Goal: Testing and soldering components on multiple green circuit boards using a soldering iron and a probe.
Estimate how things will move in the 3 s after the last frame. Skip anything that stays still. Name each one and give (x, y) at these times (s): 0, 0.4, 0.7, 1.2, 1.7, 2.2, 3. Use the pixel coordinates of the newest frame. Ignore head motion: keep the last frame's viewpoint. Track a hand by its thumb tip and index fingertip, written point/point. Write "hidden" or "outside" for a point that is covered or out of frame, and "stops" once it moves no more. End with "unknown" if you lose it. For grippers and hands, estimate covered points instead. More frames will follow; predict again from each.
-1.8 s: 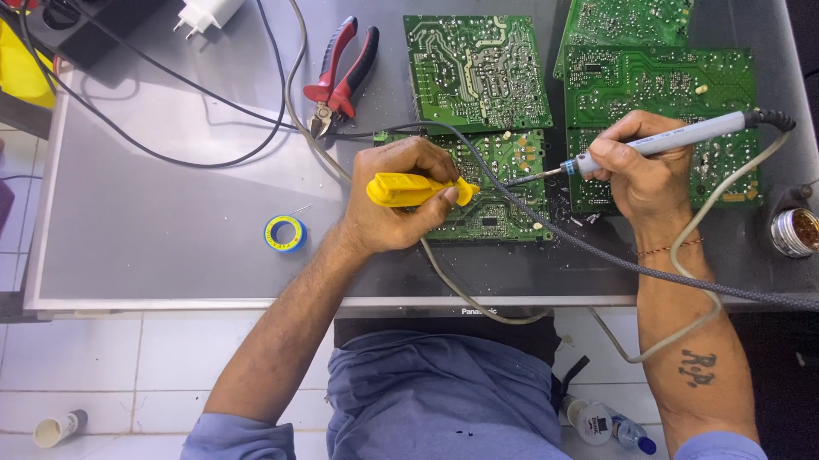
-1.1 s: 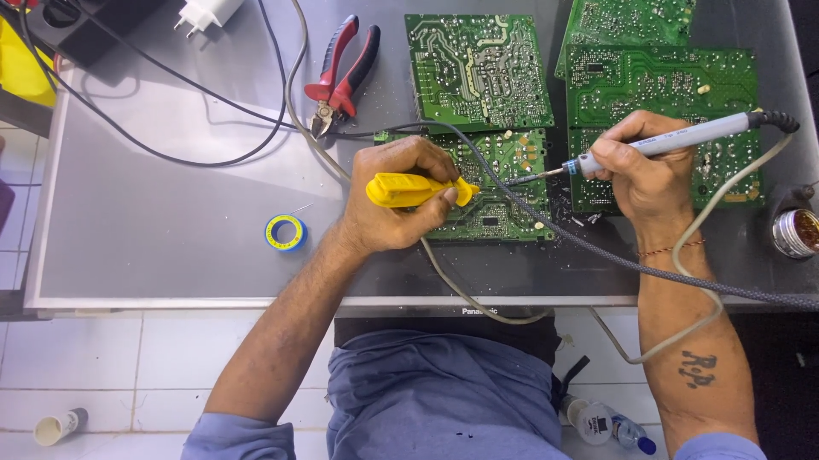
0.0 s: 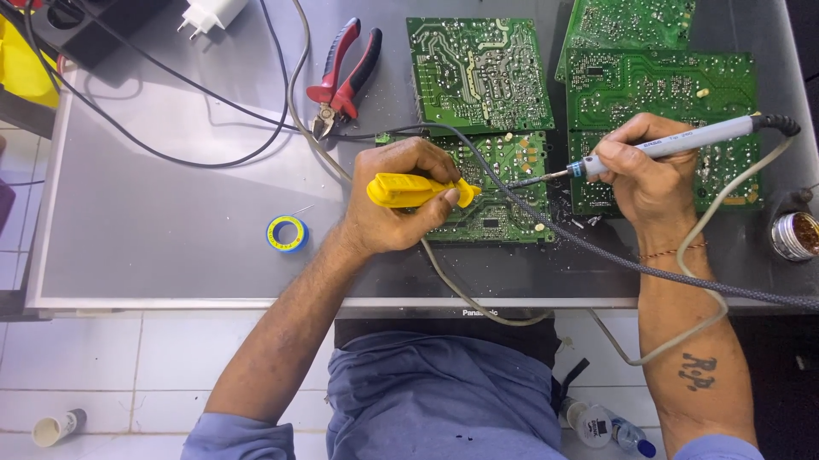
grey soldering iron: (660, 148) (657, 148) (657, 149) (654, 150) (661, 148) (676, 140) (682, 140)
yellow probe tester: (421, 192) (418, 187) (416, 186) (418, 189) (417, 186) (419, 205) (435, 234)
left hand: (458, 194)/(444, 186) (453, 189)/(443, 182) (452, 189)/(441, 180) (455, 189)/(443, 182) (454, 184)/(441, 178) (459, 212)/(442, 188) (467, 274)/(456, 220)
right hand: (602, 145)/(602, 148) (599, 143)/(600, 149) (600, 144)/(601, 148) (596, 146)/(598, 148) (603, 142)/(603, 144) (637, 116)/(630, 123) (632, 117)/(632, 125)

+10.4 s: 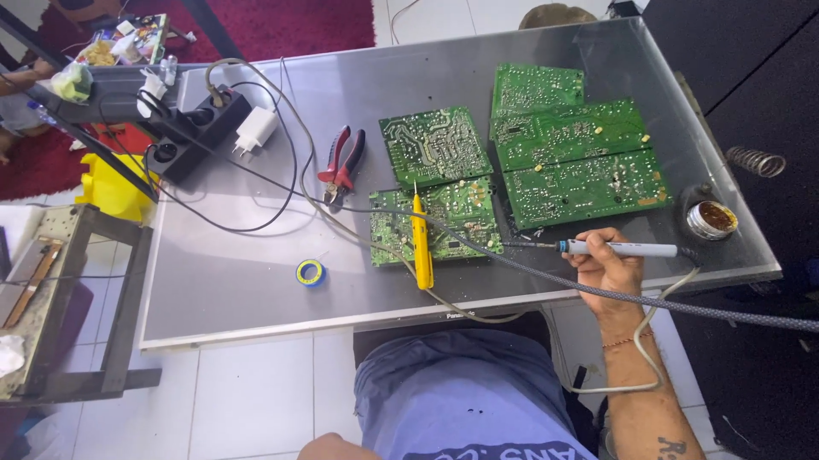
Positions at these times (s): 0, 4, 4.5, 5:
grey soldering iron: (612, 249) (604, 241) (610, 237) (774, 295)
right hand: (589, 236)/(584, 239) (587, 227)/(582, 232) (593, 228)/(588, 230) (742, 274)/(741, 277)

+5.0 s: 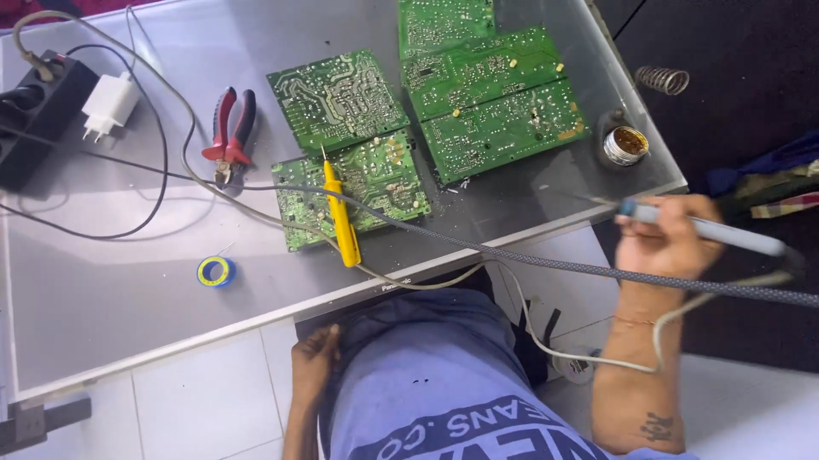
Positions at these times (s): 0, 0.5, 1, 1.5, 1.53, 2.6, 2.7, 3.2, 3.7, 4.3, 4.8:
grey soldering iron: (691, 225) (766, 166) (727, 135) (767, 171) (757, 174) (502, 162) (498, 164) (467, 153) stops
left hand: (339, 329)/(343, 342) (338, 319)/(339, 341) (340, 320)/(340, 338) (337, 323)/(342, 329) (338, 324)/(342, 326) (335, 318)/(342, 324) (333, 318)/(341, 324) stops
right hand: (662, 208)/(661, 211) (739, 133)/(741, 154) (699, 116)/(706, 131) (731, 138)/(736, 151) (731, 145)/(737, 157) (474, 150)/(475, 155) (470, 153)/(472, 158) (433, 146)/(439, 151) (429, 146)/(435, 151) (432, 145)/(438, 151) (435, 143)/(441, 148)

